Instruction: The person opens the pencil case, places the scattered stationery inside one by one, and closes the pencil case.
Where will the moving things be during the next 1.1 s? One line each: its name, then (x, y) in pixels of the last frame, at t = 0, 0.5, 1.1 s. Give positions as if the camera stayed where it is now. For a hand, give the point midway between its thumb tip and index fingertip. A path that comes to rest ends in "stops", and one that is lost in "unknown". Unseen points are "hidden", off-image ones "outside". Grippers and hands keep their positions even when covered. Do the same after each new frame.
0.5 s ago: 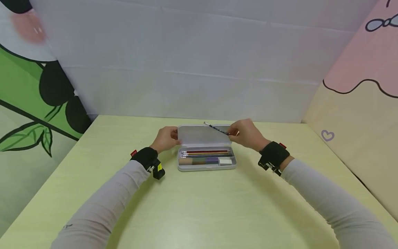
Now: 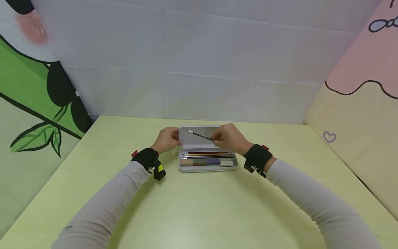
dark pencil with white eraser tip: (211, 139) (207, 145) (206, 150)
right hand: (207, 141) (203, 146) (202, 150)

